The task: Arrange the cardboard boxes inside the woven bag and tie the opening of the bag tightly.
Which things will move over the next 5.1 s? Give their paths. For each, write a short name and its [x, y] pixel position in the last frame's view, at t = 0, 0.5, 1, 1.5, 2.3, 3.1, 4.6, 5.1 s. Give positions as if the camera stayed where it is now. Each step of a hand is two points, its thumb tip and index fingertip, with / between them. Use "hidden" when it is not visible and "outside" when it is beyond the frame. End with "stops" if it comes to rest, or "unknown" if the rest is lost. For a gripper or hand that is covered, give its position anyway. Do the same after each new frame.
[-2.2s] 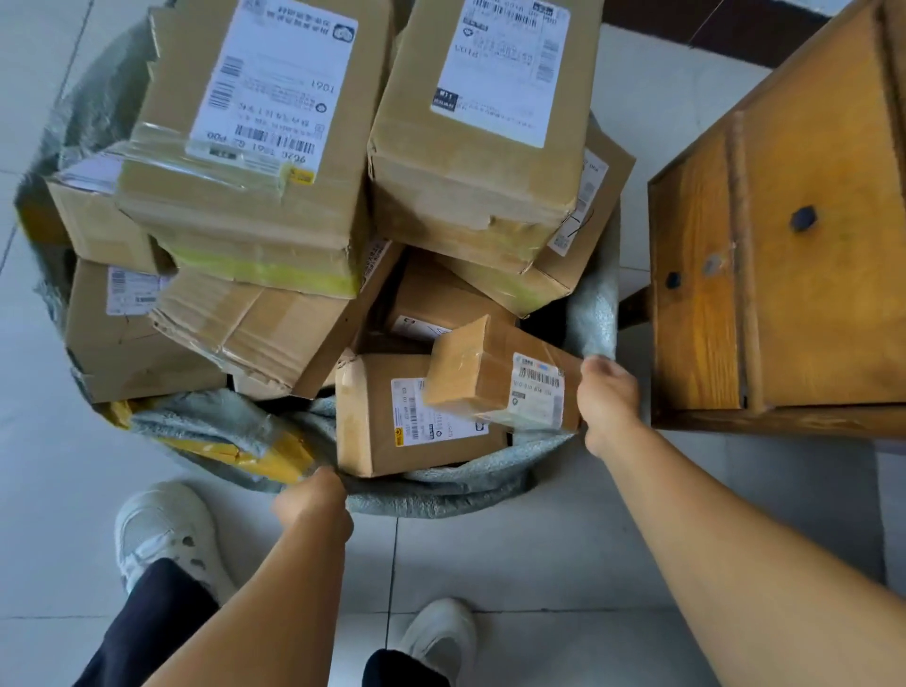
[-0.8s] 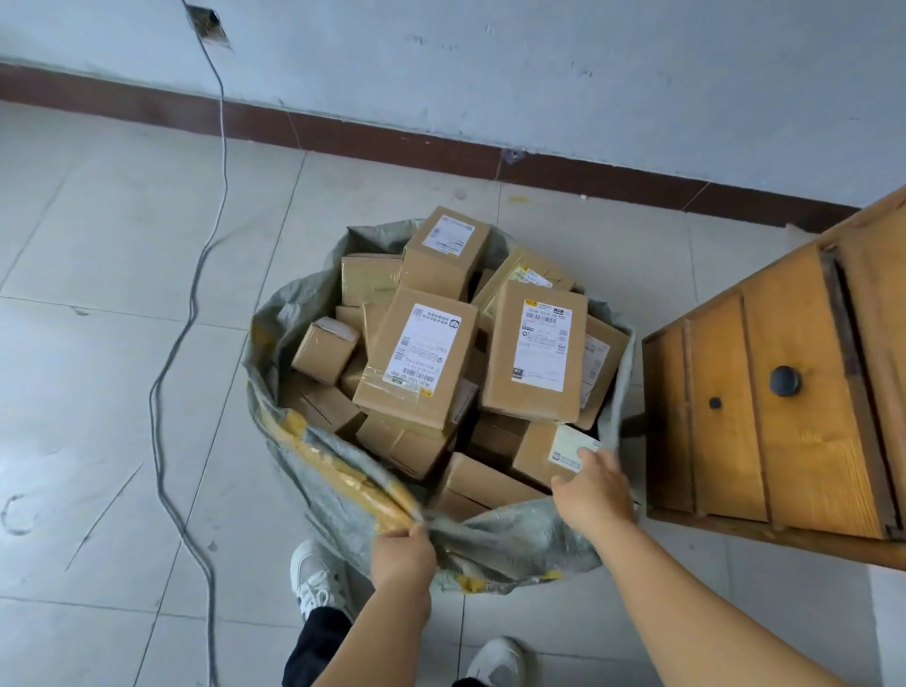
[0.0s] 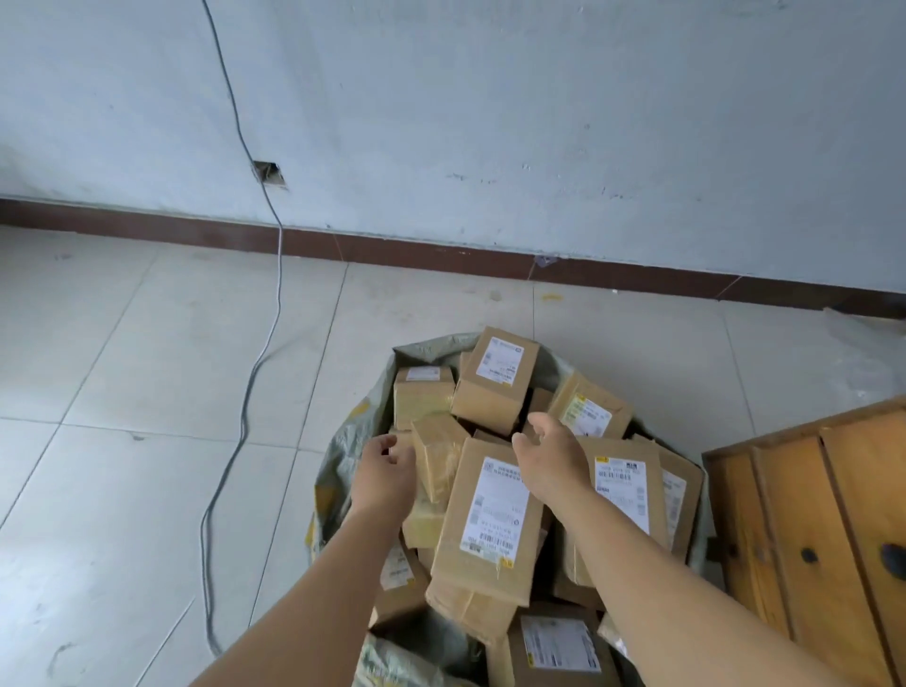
gray-green woven bag with yellow tape: [453, 567] [453, 567] [447, 419] [460, 414] [450, 430] [440, 390] [441, 384] [543, 400]
left hand: [405, 442]/[393, 434] [389, 361]/[371, 347] [402, 370]/[403, 382] [389, 377]/[375, 372] [378, 416]/[383, 418] [341, 355]/[344, 365] [346, 308]/[349, 310] [548, 381]/[558, 357]
right hand: [523, 426]/[532, 405] [521, 350]/[535, 338] [551, 373]/[558, 373] [573, 356]/[575, 349] [556, 354]/[552, 360] [584, 326]/[582, 325] [584, 336]/[575, 333] [566, 366]/[552, 362]

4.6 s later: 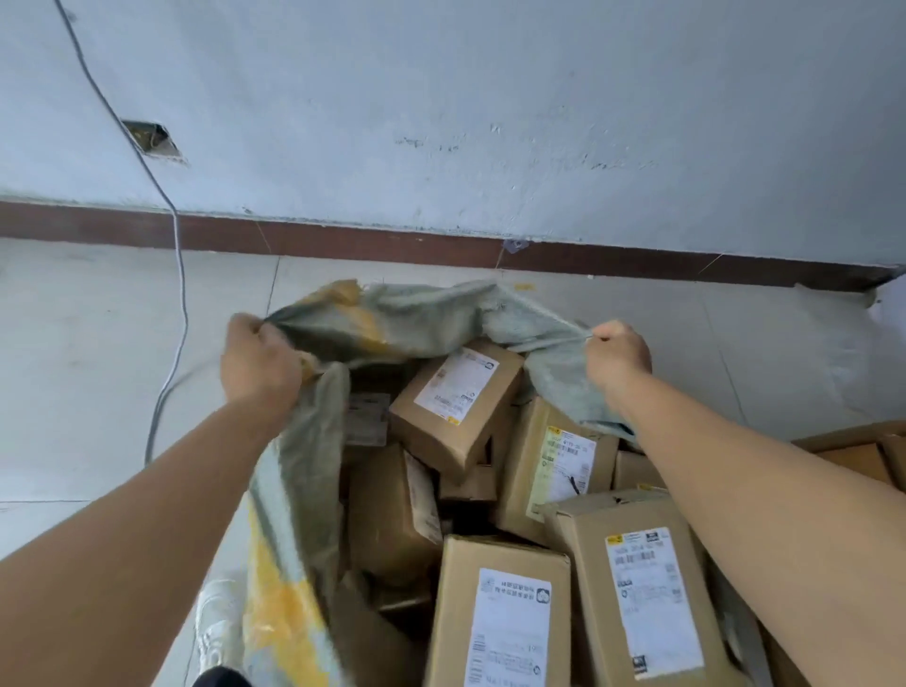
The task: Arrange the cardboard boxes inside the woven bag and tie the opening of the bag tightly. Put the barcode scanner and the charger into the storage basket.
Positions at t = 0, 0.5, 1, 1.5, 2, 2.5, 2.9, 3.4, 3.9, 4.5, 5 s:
gray-green woven bag with yellow tape: [425, 453] [530, 459] [529, 504] [534, 561] [516, 551] [626, 635] outside [783, 645] [620, 637] [600, 412] [600, 412]
cardboard box with white shipping label: [640, 595] [640, 595] outside outside outside outside hidden hidden hidden hidden hidden
left hand: [262, 326]/[268, 328] [577, 420]/[585, 381] [545, 432]/[541, 412] [651, 665]/[594, 565] [604, 624]/[578, 541] [654, 527]/[615, 511] outside/[848, 294] [742, 471]/[683, 471] [646, 620]/[623, 567] outside unknown
right hand: [601, 342]/[585, 338] [608, 399]/[582, 392] outside [688, 649]/[658, 642] outside outside outside outside [710, 682]/[695, 591] outside unknown

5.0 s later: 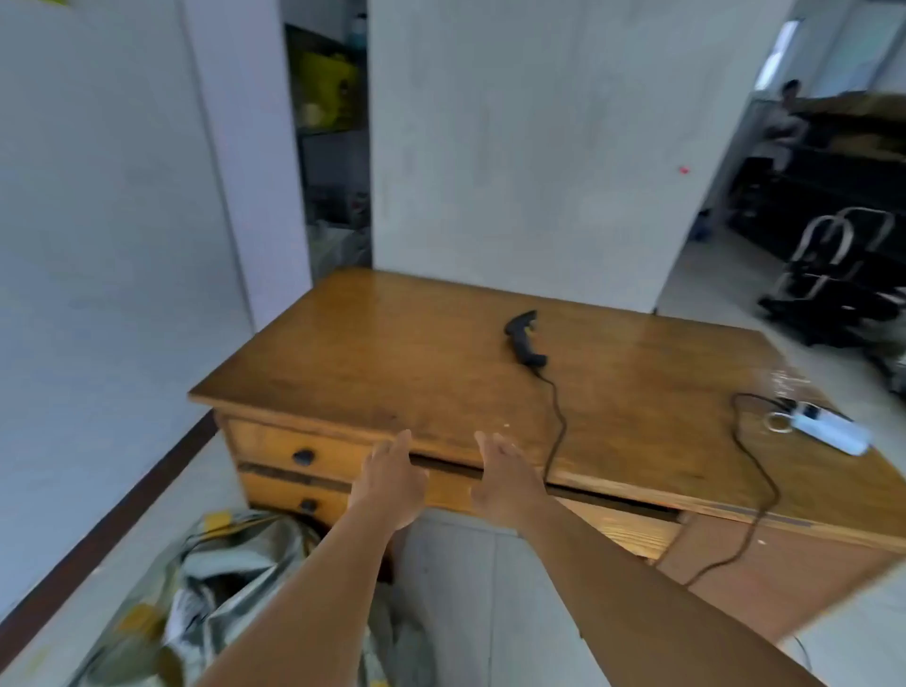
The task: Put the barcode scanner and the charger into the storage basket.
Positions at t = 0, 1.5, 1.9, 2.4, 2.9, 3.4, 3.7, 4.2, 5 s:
black barcode scanner: [522, 340] [539, 319] [607, 335] [744, 374] [766, 393] [841, 375] outside outside [724, 424]
light blue power bank charger: [830, 428] [830, 428] [830, 428] [828, 421] [811, 440] [852, 456] outside outside [756, 453]
left hand: [423, 462]/[403, 421] [548, 348]/[519, 338] [610, 368]/[605, 369] [737, 401]/[723, 408] [756, 419]/[739, 428] [834, 399]/[829, 410] outside outside/[899, 434] [720, 450]/[694, 453]
right hand: [481, 483]/[479, 424] [623, 377]/[629, 361] [665, 377]/[676, 361] [813, 425]/[835, 396] [819, 454]/[838, 429] [850, 462]/[891, 460] outside outside [763, 468]/[769, 462]

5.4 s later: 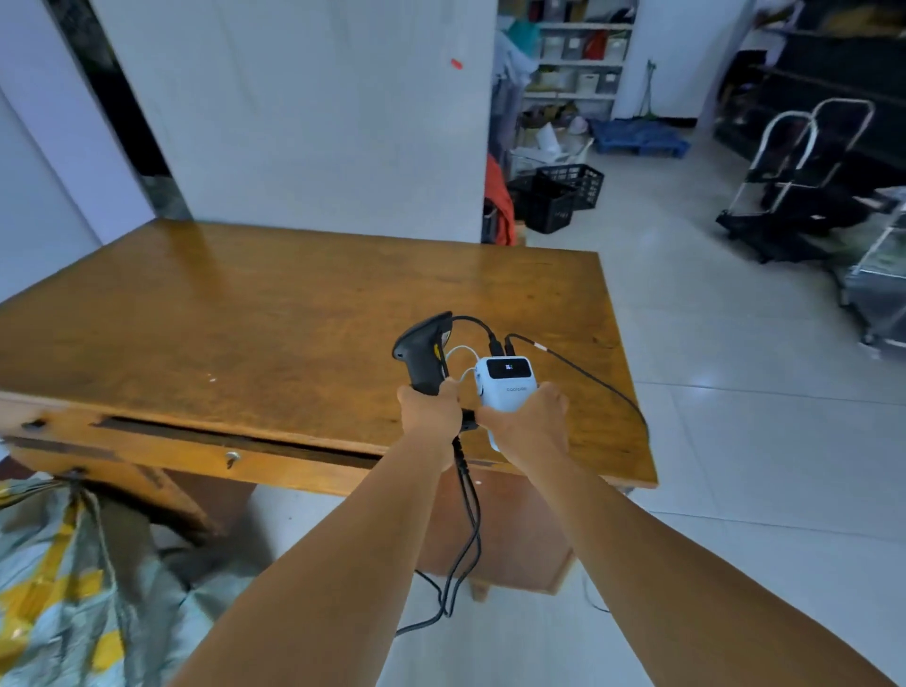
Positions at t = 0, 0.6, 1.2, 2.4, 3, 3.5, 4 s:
black barcode scanner: [425, 358] [665, 312] [746, 251] [634, 277] [595, 395] [570, 439] [575, 454]
light blue power bank charger: [505, 390] [763, 345] [836, 287] [688, 296] [629, 415] [601, 455] [604, 447]
left hand: [448, 383]/[430, 391] [695, 333]/[663, 347] [763, 273]/[742, 278] [650, 289]/[638, 291] [603, 405]/[593, 404] [577, 445]/[562, 444] [585, 461]/[568, 465]
right hand: [476, 410]/[532, 389] [720, 362]/[779, 362] [788, 302]/[834, 309] [665, 311]/[687, 311] [612, 423]/[632, 429] [587, 463]/[611, 468] [601, 459]/[612, 447]

